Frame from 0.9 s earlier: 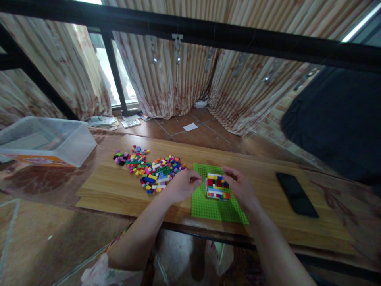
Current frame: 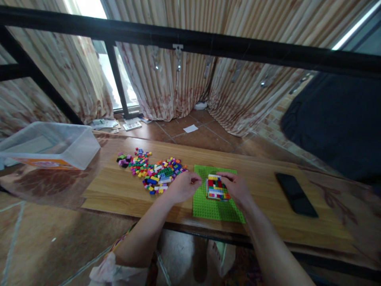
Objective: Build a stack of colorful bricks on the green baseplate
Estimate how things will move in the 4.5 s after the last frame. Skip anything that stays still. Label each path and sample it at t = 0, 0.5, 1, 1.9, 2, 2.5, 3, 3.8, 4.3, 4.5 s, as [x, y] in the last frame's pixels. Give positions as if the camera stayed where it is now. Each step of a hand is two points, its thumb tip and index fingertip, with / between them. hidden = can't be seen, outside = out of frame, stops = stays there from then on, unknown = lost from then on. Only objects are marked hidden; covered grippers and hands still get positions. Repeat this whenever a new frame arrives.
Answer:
long white brick: hidden hidden hidden [158, 190] [158, 190] [171, 183] [183, 176] [187, 176] [179, 170] [182, 174]
left hand: [201, 184]/[203, 189] [191, 172]/[193, 176] [174, 157]/[177, 157] [161, 153]/[164, 152] [161, 154]/[164, 152] [175, 164]/[177, 163] [184, 177]/[186, 174] [185, 177]/[188, 173] [180, 173]/[183, 168] [183, 175]/[185, 169]
right hand: [219, 177]/[215, 175] [239, 166]/[238, 167] [229, 168]/[226, 168] [164, 196]/[159, 190] [165, 195]/[160, 190] [177, 180]/[176, 177] [183, 174]/[181, 177] [192, 170]/[189, 173] [187, 177]/[184, 177] [185, 175]/[182, 178]

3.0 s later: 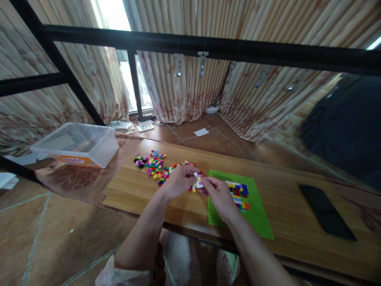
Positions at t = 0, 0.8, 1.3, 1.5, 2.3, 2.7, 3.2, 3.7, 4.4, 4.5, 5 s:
long white brick: [198, 180] [203, 181] [194, 174] [197, 178] [197, 179] [203, 180] [208, 182] [225, 198] [237, 219] stops
small yellow brick: hidden hidden hidden [201, 177] [200, 177] [206, 175] [249, 178] [246, 190] [242, 192] stops
left hand: [200, 181]/[203, 178] [202, 181]/[204, 177] [196, 177]/[199, 172] [199, 179]/[201, 173] [197, 180]/[202, 172] [207, 181]/[210, 176] [212, 182]/[214, 177] [228, 200]/[237, 196] [242, 222]/[251, 201] [243, 222]/[250, 199] [245, 224]/[251, 198]
right hand: [201, 179]/[197, 181] [209, 174]/[205, 177] [202, 181]/[198, 180] [201, 179]/[198, 182] [204, 183]/[199, 180] [204, 178]/[202, 179] [248, 177]/[247, 175] [248, 192]/[242, 188] [249, 191]/[246, 188] [255, 189]/[250, 188] [245, 189]/[246, 187]

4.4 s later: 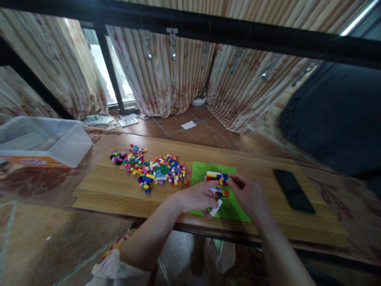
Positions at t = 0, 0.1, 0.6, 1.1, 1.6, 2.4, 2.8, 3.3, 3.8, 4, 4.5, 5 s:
long white brick: [216, 207] [217, 208] [218, 209] [218, 209] [209, 190] [192, 168] [175, 166] hidden hidden hidden hidden hidden
left hand: [219, 210]/[229, 189] [220, 210]/[228, 188] [222, 211]/[229, 186] [220, 212]/[229, 185] [213, 190]/[216, 186] [194, 169]/[191, 167] [175, 157]/[177, 160] [163, 155]/[166, 158] [167, 165]/[171, 164] [168, 169]/[173, 170] [160, 159]/[163, 157] [163, 162]/[167, 159]
right hand: [228, 180]/[226, 178] [233, 177]/[229, 177] [224, 178]/[226, 176] [221, 178]/[222, 178] [237, 168]/[233, 171] [233, 169]/[228, 169] [189, 186]/[183, 187] [177, 182]/[174, 177] [180, 183]/[177, 184] [182, 184]/[178, 185] [162, 185]/[160, 185] [163, 185]/[163, 185]

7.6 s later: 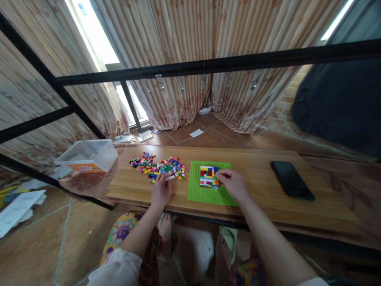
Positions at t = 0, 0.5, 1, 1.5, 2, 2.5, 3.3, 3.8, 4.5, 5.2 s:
long white brick: [170, 178] [171, 179] [171, 179] [171, 178] [172, 178] [171, 179] [171, 180] [172, 180] [171, 177] [204, 168]
left hand: [169, 180]/[172, 177] [170, 180]/[172, 177] [170, 181]/[173, 178] [170, 180]/[172, 178] [170, 180]/[172, 178] [170, 180]/[173, 179] [171, 181]/[173, 179] [170, 181]/[173, 179] [169, 180]/[171, 178] [202, 172]/[208, 170]
right hand: [215, 174]/[215, 175] [213, 173]/[218, 175] [213, 174]/[217, 174] [215, 173]/[218, 176] [227, 177]/[223, 175] [223, 173]/[220, 175] [218, 175]/[214, 177] [216, 174]/[215, 178] [228, 164]/[225, 163] [214, 161]/[211, 162]

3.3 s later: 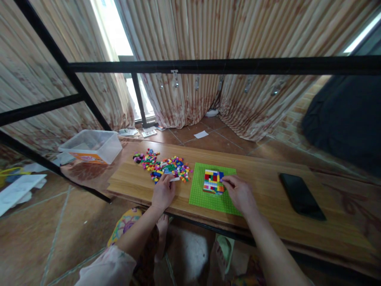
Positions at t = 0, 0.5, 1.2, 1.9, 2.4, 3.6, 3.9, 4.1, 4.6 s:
long white brick: [174, 180] [175, 180] [174, 177] [210, 173] [213, 170] [211, 172] stops
left hand: [174, 181]/[176, 179] [173, 181]/[177, 179] [172, 180]/[174, 178] [208, 175]/[214, 175] [210, 170]/[212, 171] [205, 175]/[208, 173] [208, 174]/[209, 170] stops
right hand: [224, 181]/[220, 182] [223, 180]/[220, 184] [238, 171]/[233, 169] [222, 166]/[219, 166] [218, 171]/[216, 170] [219, 171]/[219, 169] [216, 172]/[215, 171] stops

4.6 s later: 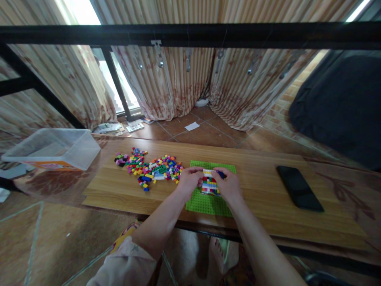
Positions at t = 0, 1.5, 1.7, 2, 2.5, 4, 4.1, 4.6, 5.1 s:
small green brick: hidden hidden hidden hidden [228, 178] [185, 175] [185, 174] [205, 168] [219, 174]
small yellow brick: hidden hidden hidden hidden hidden [181, 173] [181, 173] [190, 179] [197, 182]
left hand: [206, 175]/[206, 171] [159, 171]/[166, 168] [145, 176]/[151, 172] [147, 180]/[150, 175] [151, 177]/[154, 176] [184, 178]/[180, 177] [187, 178]/[183, 177] [193, 183]/[191, 179] [197, 187]/[202, 183]
right hand: [213, 171]/[212, 170] [219, 170]/[217, 170] [218, 171]/[216, 171] [217, 171]/[215, 171] [217, 171]/[216, 171] [181, 179]/[181, 175] [180, 178]/[180, 178] [206, 169]/[204, 168] [217, 176]/[218, 175]

